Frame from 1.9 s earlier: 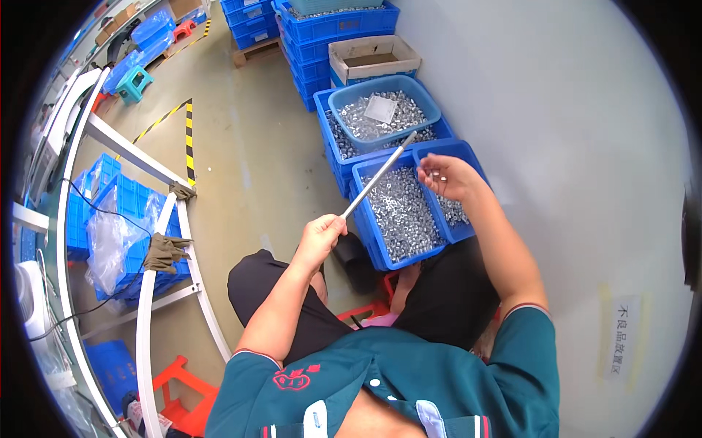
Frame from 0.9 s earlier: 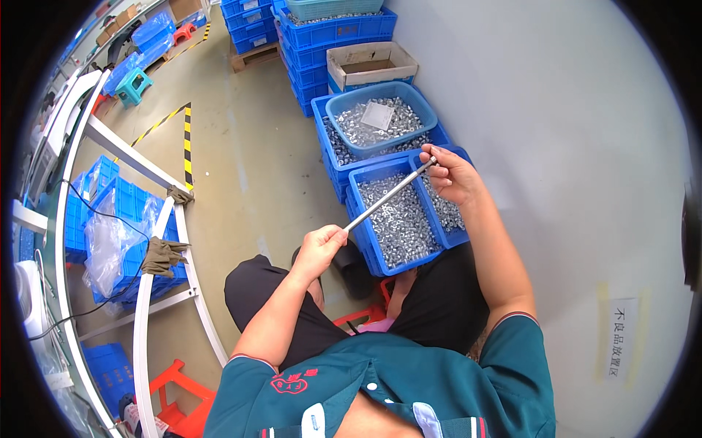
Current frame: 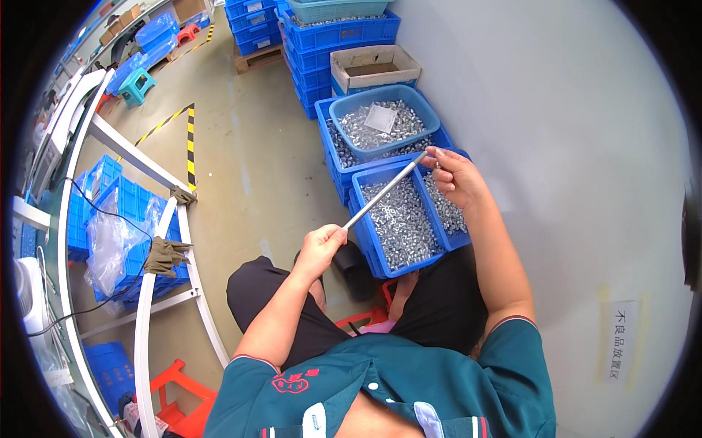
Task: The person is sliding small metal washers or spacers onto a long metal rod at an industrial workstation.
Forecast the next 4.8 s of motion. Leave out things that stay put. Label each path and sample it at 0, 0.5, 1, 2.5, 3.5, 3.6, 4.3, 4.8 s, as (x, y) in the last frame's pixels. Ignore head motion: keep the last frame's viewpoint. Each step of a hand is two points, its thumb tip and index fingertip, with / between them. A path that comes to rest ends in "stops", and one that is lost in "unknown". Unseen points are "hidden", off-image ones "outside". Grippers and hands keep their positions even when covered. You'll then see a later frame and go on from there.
long metal rod: (384, 193) (390, 198) (382, 192) (385, 191) (389, 200) (390, 198) (394, 194) (422, 188)
first batch of metal spacers: (437, 164) (436, 164) (433, 163) (432, 156) (430, 166) (433, 163) (428, 161) (426, 184)
left hand: (344, 230)/(345, 241) (347, 234)/(346, 244) (342, 231)/(343, 240) (345, 231)/(345, 240) (349, 235)/(349, 244) (348, 235)/(348, 243) (355, 230)/(355, 247) (394, 221)/(393, 220)
right hand: (438, 155)/(429, 150) (442, 157)/(430, 144) (436, 156)/(427, 150) (440, 155)/(430, 148) (434, 155)/(433, 134) (436, 153)/(434, 133) (439, 150)/(427, 154) (406, 215)/(399, 208)

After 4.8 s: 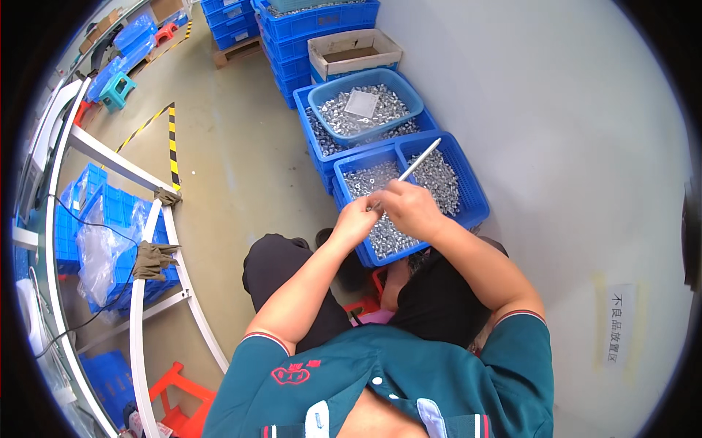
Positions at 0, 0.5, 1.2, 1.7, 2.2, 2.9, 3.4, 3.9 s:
long metal rod: (407, 173) (397, 203) (351, 182) (356, 182) (363, 183) (360, 182) (365, 174) (356, 173)
first batch of metal spacers: (411, 169) (436, 177) hidden hidden hidden hidden hidden hidden
handful of metal spacers: hidden hidden hidden (375, 213) (398, 200) (389, 197) (415, 171) (445, 168)
left hand: (380, 209)/(378, 207) (365, 237)/(362, 228) (332, 223)/(333, 224) (334, 223)/(336, 225) (337, 224)/(338, 226) (337, 224)/(337, 225) (340, 219)/(340, 223) (335, 220)/(336, 228)
right hand: (391, 202)/(384, 195) (443, 173)/(438, 172) (369, 223)/(362, 202) (371, 220)/(376, 215) (398, 188)/(392, 190) (391, 184)/(383, 184) (408, 156)/(404, 162) (442, 151)/(432, 156)

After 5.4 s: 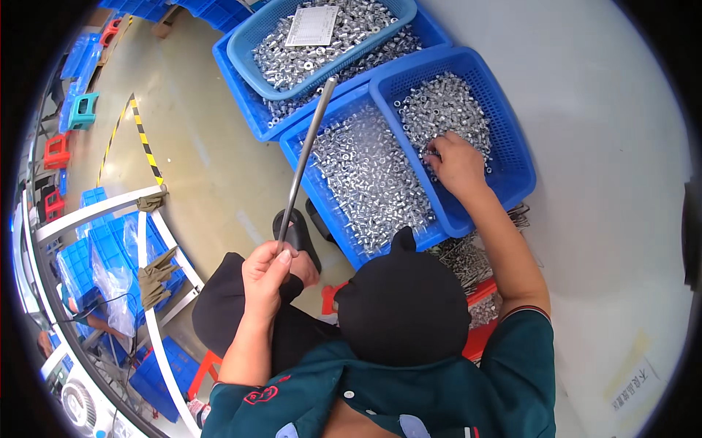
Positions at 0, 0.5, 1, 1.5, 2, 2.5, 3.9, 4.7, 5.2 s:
long metal rod: (303, 160) (295, 161) (295, 159) (298, 160) (299, 154) (300, 171) (294, 177) (279, 171) (268, 178)
single small metal spacer: hidden hidden (463, 156) (506, 242) hidden hidden hidden hidden hidden
handful of metal spacers: hidden hidden hidden hidden hidden hidden (382, 168) (386, 160) (399, 131)
left hand: (286, 254)/(293, 253) (282, 252)/(290, 255) (282, 250)/(289, 253) (284, 250)/(290, 252) (285, 251)/(292, 254) (288, 249)/(293, 251) (283, 256)/(288, 247) (274, 250)/(281, 245) (267, 247)/(275, 242)
right hand: (428, 158)/(434, 150) (425, 161)/(430, 152) (469, 158)/(461, 153) (513, 247)/(503, 234) (501, 324)/(500, 321) (529, 272)/(524, 262) (368, 143)/(362, 156) (371, 135)/(364, 149) (392, 76)/(355, 106)

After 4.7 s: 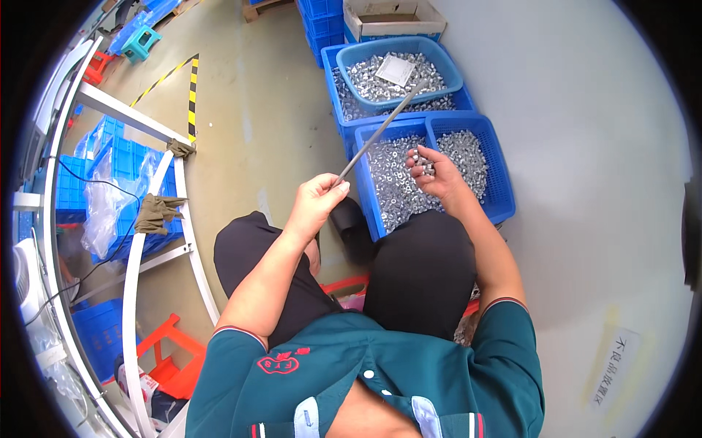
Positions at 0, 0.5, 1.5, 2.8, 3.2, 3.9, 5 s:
long metal rod: (378, 132) (369, 134) (377, 171) (385, 166) (388, 162) (392, 163) (395, 139)
handful of metal spacers: (424, 165) (457, 130) (451, 151) (453, 151) (454, 151) (456, 149) (438, 157)
left hand: (346, 186)/(348, 188) (339, 184)/(341, 186) (332, 211)/(330, 214) (333, 198)/(331, 203) (336, 193)/(332, 197) (340, 197)/(339, 206) (350, 183)/(349, 203)
right hand: (420, 146)/(412, 154) (462, 104)/(441, 112) (451, 128)/(441, 131) (446, 124)/(437, 132) (450, 121)/(438, 129) (453, 120)/(441, 122) (433, 133)/(419, 135)

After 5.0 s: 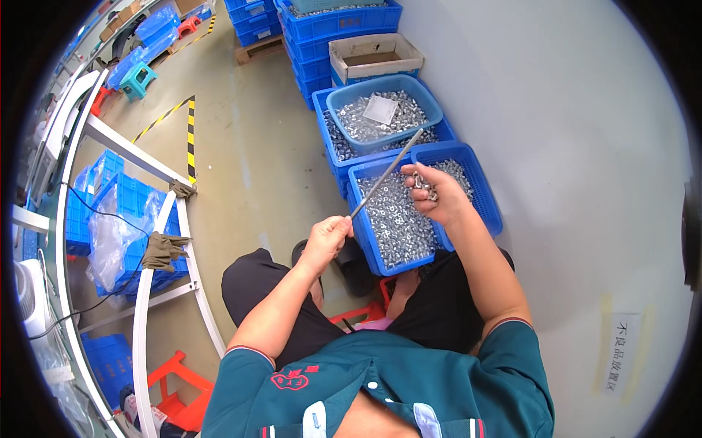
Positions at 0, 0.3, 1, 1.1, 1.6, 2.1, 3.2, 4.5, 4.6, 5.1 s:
long metal rod: (385, 175) (382, 187) (386, 193) (385, 189) (382, 189) (383, 194) (385, 183) (384, 196) (385, 197) (379, 182)
handful of metal spacers: (424, 187) (439, 177) (424, 189) (422, 192) (439, 179) (441, 177) (423, 194) (439, 180) stops
left hand: (348, 218)/(349, 237) (342, 227)/(341, 242) (344, 229)/(343, 240) (344, 227)/(343, 239) (338, 227)/(338, 238) (337, 230)/(336, 238) (341, 224)/(341, 236) (340, 231)/(339, 238) (342, 231)/(341, 239) (339, 224)/(339, 235)
right hand: (418, 166)/(406, 169) (433, 157)/(425, 158) (409, 171)/(410, 171) (408, 171)/(402, 174) (434, 156)/(428, 160) (438, 148)/(427, 159) (409, 172)/(399, 177) (437, 150)/(422, 154) stops

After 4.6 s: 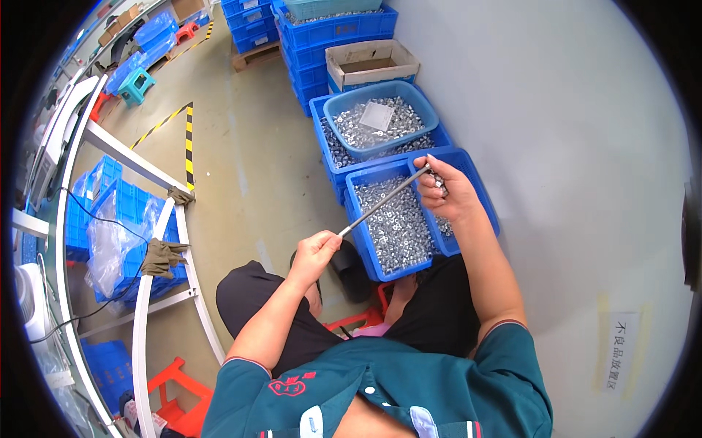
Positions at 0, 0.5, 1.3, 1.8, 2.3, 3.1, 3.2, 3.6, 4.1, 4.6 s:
long metal rod: (382, 203) (376, 188) (378, 200) (380, 203) (375, 203) (390, 190) (390, 189) (391, 179) (375, 184) (380, 200)
handful of metal spacers: (439, 183) (436, 181) (440, 180) (441, 183) (434, 185) (418, 190) (411, 195) (386, 224) (420, 196) (435, 182)
left hand: (340, 237)/(339, 245) (336, 230)/(337, 241) (335, 236)/(335, 245) (335, 237)/(333, 244) (332, 236)/(331, 241) (351, 230)/(350, 245) (353, 228)/(351, 244) (358, 216)/(356, 237) (339, 225)/(336, 243) (338, 235)/(334, 248)
right hand: (433, 157)/(420, 162) (434, 159)/(417, 159) (437, 156)/(429, 160) (434, 156)/(428, 164) (424, 157)/(415, 166) (415, 162)/(402, 170) (407, 167)/(394, 174) (372, 199)/(362, 207) (412, 172)/(405, 178) (433, 157)/(426, 162)

